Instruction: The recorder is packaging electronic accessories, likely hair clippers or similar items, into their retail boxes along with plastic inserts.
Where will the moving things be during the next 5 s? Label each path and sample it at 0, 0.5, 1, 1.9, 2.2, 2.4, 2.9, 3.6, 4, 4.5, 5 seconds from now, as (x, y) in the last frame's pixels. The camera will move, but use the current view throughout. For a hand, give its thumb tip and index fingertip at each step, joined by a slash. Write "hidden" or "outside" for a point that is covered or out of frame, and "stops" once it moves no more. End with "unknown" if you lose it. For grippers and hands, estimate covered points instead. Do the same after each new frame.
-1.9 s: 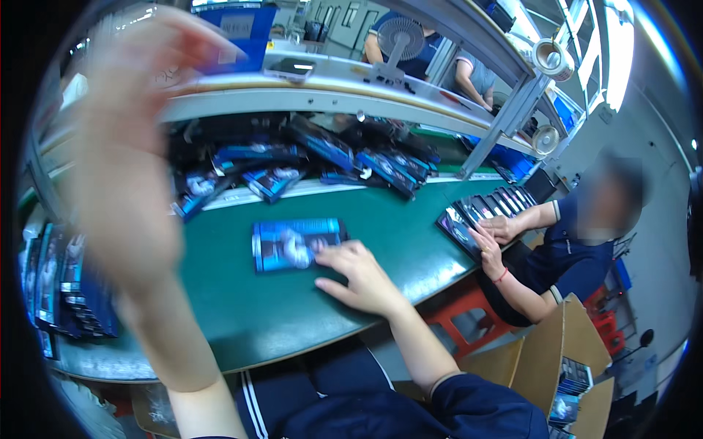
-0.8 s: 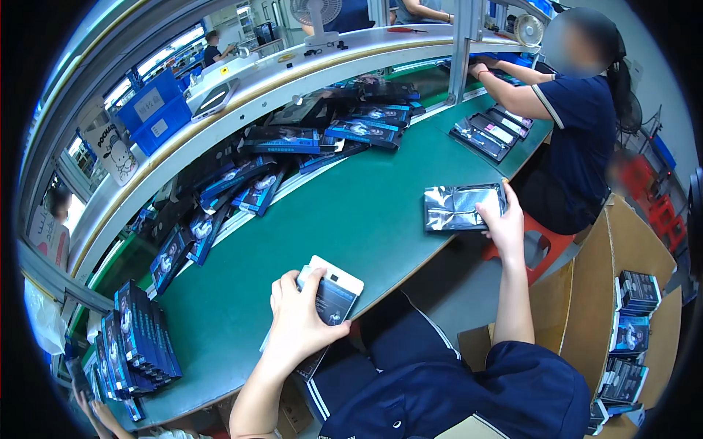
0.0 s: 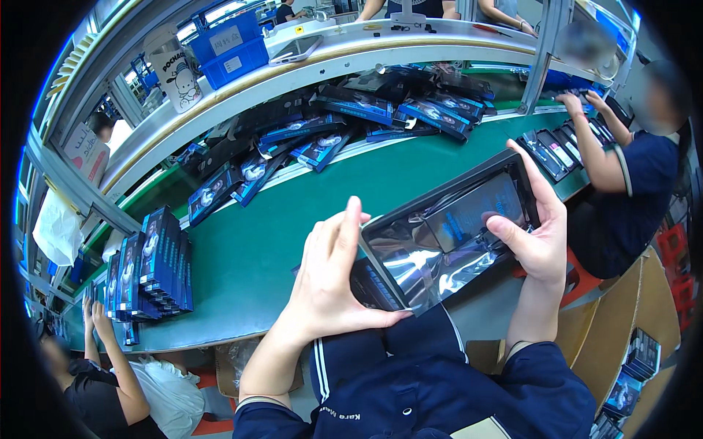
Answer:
blue retail battery box: (365, 285) (359, 245) (350, 247) (237, 256) stops
black plastic insert tray: (450, 230) (324, 231) hidden hidden hidden hidden hidden hidden hidden hidden hidden
blue retail battery box: hidden hidden hidden hidden (298, 140) (350, 185) (323, 233) (354, 267) (363, 288) (359, 283) (350, 266)
black plastic insert tray: hidden hidden hidden hidden hidden (529, 153) (537, 154) (480, 226) (416, 259) (426, 233) (389, 204)
blue retail battery box: hidden hidden hidden hidden hidden (371, 125) (428, 171) stops
left hand: (399, 309)/(359, 196) (420, 271)/(318, 211) (342, 228)/(315, 220) (262, 272)/(237, 249) (290, 249)/(251, 207) (341, 218)/(322, 168) (387, 276)/(386, 234) (366, 300)/(370, 243) (385, 311)/(357, 212) (381, 300)/(342, 198) (404, 270)/(301, 197)
right hand: (490, 220)/(507, 143) (388, 266)/(392, 249) (381, 235)/(403, 219) (289, 137)/(260, 124) (337, 163)/(309, 152) (395, 186)/(378, 166) (542, 165)/(545, 173) (510, 224)/(524, 199) (443, 242)/(440, 214) (470, 210)/(482, 143) (434, 182)/(431, 127)

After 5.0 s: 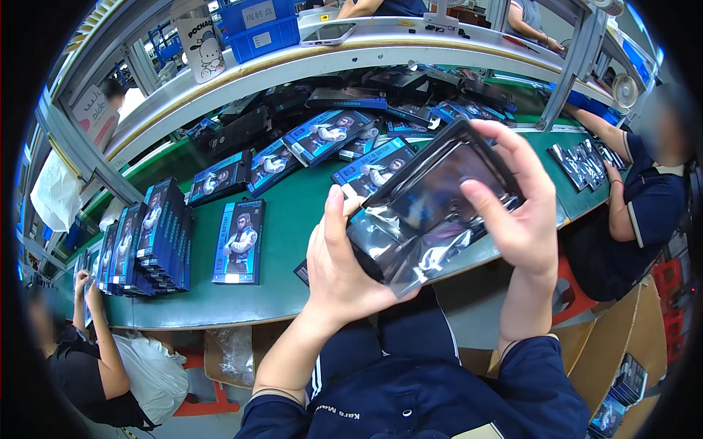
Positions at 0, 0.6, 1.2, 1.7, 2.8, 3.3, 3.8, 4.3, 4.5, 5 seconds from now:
blue retail battery box: (366, 261) (352, 235) (357, 224) (242, 215) (240, 243) stops
black plastic insert tray: (434, 203) (342, 223) hidden hidden hidden hidden hidden hidden hidden hidden
blue retail battery box: (456, 175) (456, 175) (456, 175) (459, 177) (323, 262) (368, 259) (387, 272) (389, 258) (360, 233) (347, 244)
black plastic insert tray: hidden (565, 164) (565, 164) (565, 164) (527, 175) (486, 238) (470, 214) (412, 221) (347, 223) hidden
left hand: (420, 272)/(329, 183) (395, 255)/(321, 223) (344, 235)/(316, 227) (265, 250)/(228, 212) (326, 224)/(333, 202) (395, 287)/(386, 220) (411, 313)/(389, 208) (435, 284)/(370, 178) (422, 265)/(332, 197) (342, 230)/(313, 213)
right hand: (468, 187)/(473, 132) (385, 219)/(368, 180) (366, 242)/(390, 219) (438, 204)/(468, 173) (538, 191)/(547, 201) (516, 237)/(530, 210) (505, 223)/(524, 190) (431, 240)/(441, 178) (406, 241)/(404, 229) (375, 238)/(393, 209)

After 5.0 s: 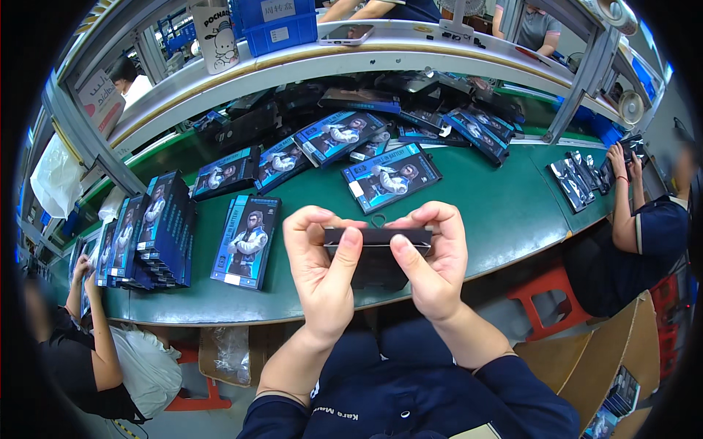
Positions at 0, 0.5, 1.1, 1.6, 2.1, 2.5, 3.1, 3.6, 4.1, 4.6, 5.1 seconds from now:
blue retail battery box: (377, 252) (377, 256) (249, 242) (249, 242) (249, 242) (249, 242) (249, 242) (249, 242) (249, 242) hidden hidden
blue retail battery box: (391, 177) (391, 177) (389, 274) (373, 261) (404, 279) (378, 284) (414, 276) (393, 247) (395, 250) (248, 214) (238, 243)
black plastic insert tray: (570, 185) (570, 185) (570, 185) (551, 215) (493, 251) (479, 244) (455, 242) (394, 243) hidden hidden hidden
blue retail battery box: (339, 135) (339, 135) (339, 135) (339, 135) (339, 135) (339, 135) (339, 135) (339, 135) (339, 135) (337, 136) (337, 205)
left hand: (359, 234)/(329, 215) (394, 317)/(363, 228) (382, 314)/(397, 266) (392, 284)/(386, 230) (423, 312)/(419, 223) (408, 313)/(388, 200) (443, 292)/(374, 185) (407, 269)/(353, 229) (381, 259)/(355, 241) (284, 255)/(246, 201) (369, 225)/(348, 176)
right hand: (390, 244)/(410, 216) (369, 216)/(373, 179) (502, 193)/(516, 181) (557, 227)/(570, 230) (492, 242)/(495, 209) (522, 241)/(542, 183) (460, 247)/(461, 200) (422, 239)/(424, 195) (399, 258)/(434, 241) (356, 175)/(361, 135) (424, 235)/(419, 211)

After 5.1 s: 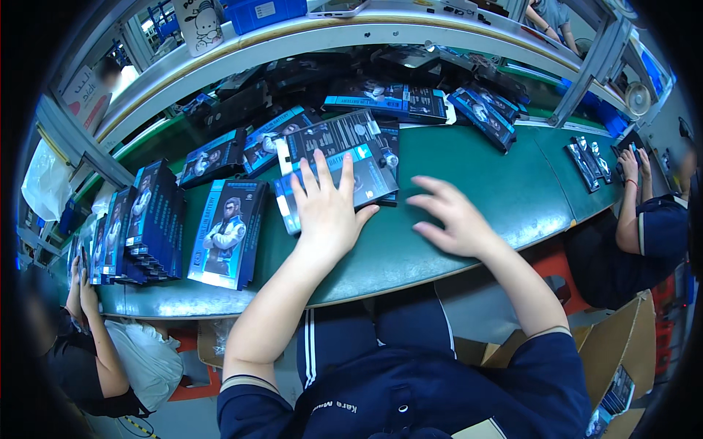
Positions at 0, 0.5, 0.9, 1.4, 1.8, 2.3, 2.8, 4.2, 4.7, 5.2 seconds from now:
blue retail battery box: (335, 187) (367, 244) (376, 251) (414, 273) (426, 273) (393, 236) (390, 230) (218, 224) stops
black plastic insert tray: (581, 167) (582, 167) (563, 216) (487, 220) (481, 249) (390, 263) hidden hidden hidden hidden
blue retail battery box: (330, 136) (330, 136) (330, 136) (330, 136) (330, 136) (330, 136) (330, 136) (356, 277) (380, 269) (372, 260)
black plastic insert tray: hidden hidden (593, 164) (593, 164) (593, 164) (593, 164) (593, 164) (587, 157) (567, 187) (552, 230)
left hand: (369, 207)/(347, 155) (364, 249)/(361, 197) (390, 283)/(395, 221) (425, 299)/(419, 199) (439, 287)/(427, 179) (394, 234)/(340, 200) (375, 243)/(349, 212) (345, 320)/(343, 267) (390, 310)/(385, 253) (407, 294)/(415, 228)
right hand: (428, 218)/(423, 193) (568, 174)/(577, 177) (573, 218)/(579, 218) (507, 214)/(515, 184) (468, 241)/(489, 165) (422, 220)/(421, 184) (391, 242)/(438, 216) (582, 171)/(599, 171) (573, 197)/(572, 210) (567, 248)/(586, 226)

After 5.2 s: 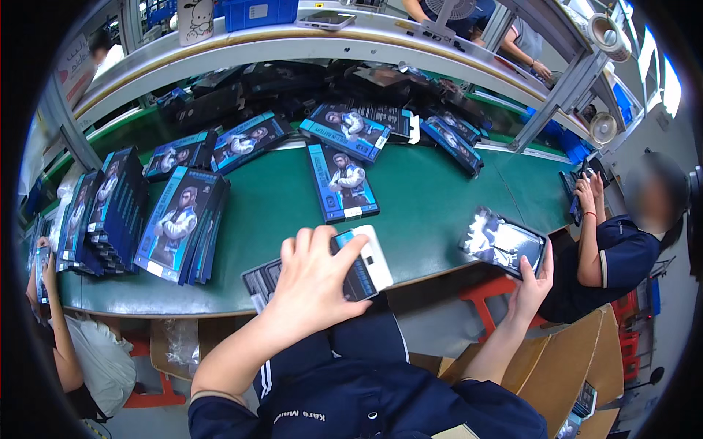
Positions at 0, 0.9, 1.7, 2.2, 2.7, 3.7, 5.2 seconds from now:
blue retail battery box: (324, 269) (333, 283) (326, 231) (316, 226) (271, 224) (126, 226) (126, 224)
black plastic insert tray: (504, 244) (404, 238) (333, 220) hidden hidden hidden hidden
blue retail battery box: (179, 155) (179, 155) (179, 155) (179, 155) (179, 155) (179, 155) (271, 140)
blue retail battery box: (249, 142) (249, 142) (249, 142) (249, 142) (249, 142) (249, 142) (276, 174)
left hand: (359, 303)/(366, 237) (380, 286)/(334, 181) (334, 228)/(285, 202) (300, 217)/(277, 205) (293, 278)/(248, 209) (147, 191)/(164, 191) (274, 178)/(244, 128)
right hand: (519, 259)/(538, 238) (443, 245)/(468, 172) (377, 214)/(376, 177) (345, 218)/(366, 198) (318, 246)/(322, 216) (304, 261)/(304, 241) (353, 235)/(355, 208)

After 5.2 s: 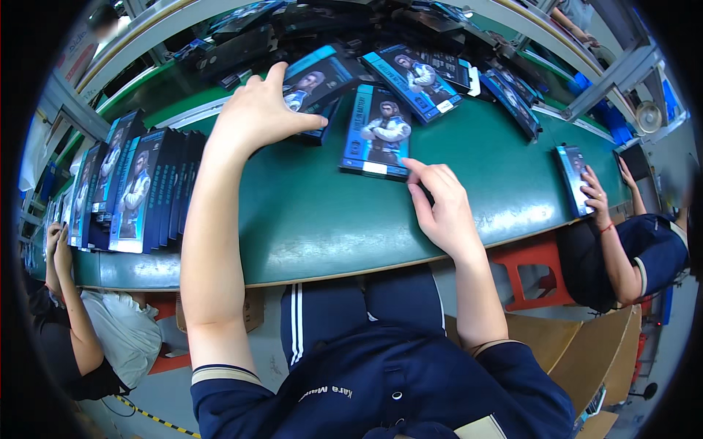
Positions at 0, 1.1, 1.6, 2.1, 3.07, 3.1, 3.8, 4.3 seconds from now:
blue retail battery box: (311, 82) (361, 114) stops
blue retail battery box: (319, 121) (323, 82) stops
blue retail battery box: (573, 181) (510, 223) (184, 235) (125, 177) (123, 187) (122, 189) (122, 213) (122, 213)
left hand: (316, 126)/(278, 70) (482, 256)/(469, 211) (168, 236)/(142, 157) (148, 196)/(129, 167) (171, 219)/(160, 188) (161, 218)/(153, 188) outside unknown
right hand: (408, 194)/(412, 164) (521, 224)/(530, 207) (452, 215)/(447, 188) (440, 215)/(442, 201) (430, 220)/(432, 217) (430, 220)/(432, 218) (421, 221)/(424, 217) (422, 219)/(424, 217)

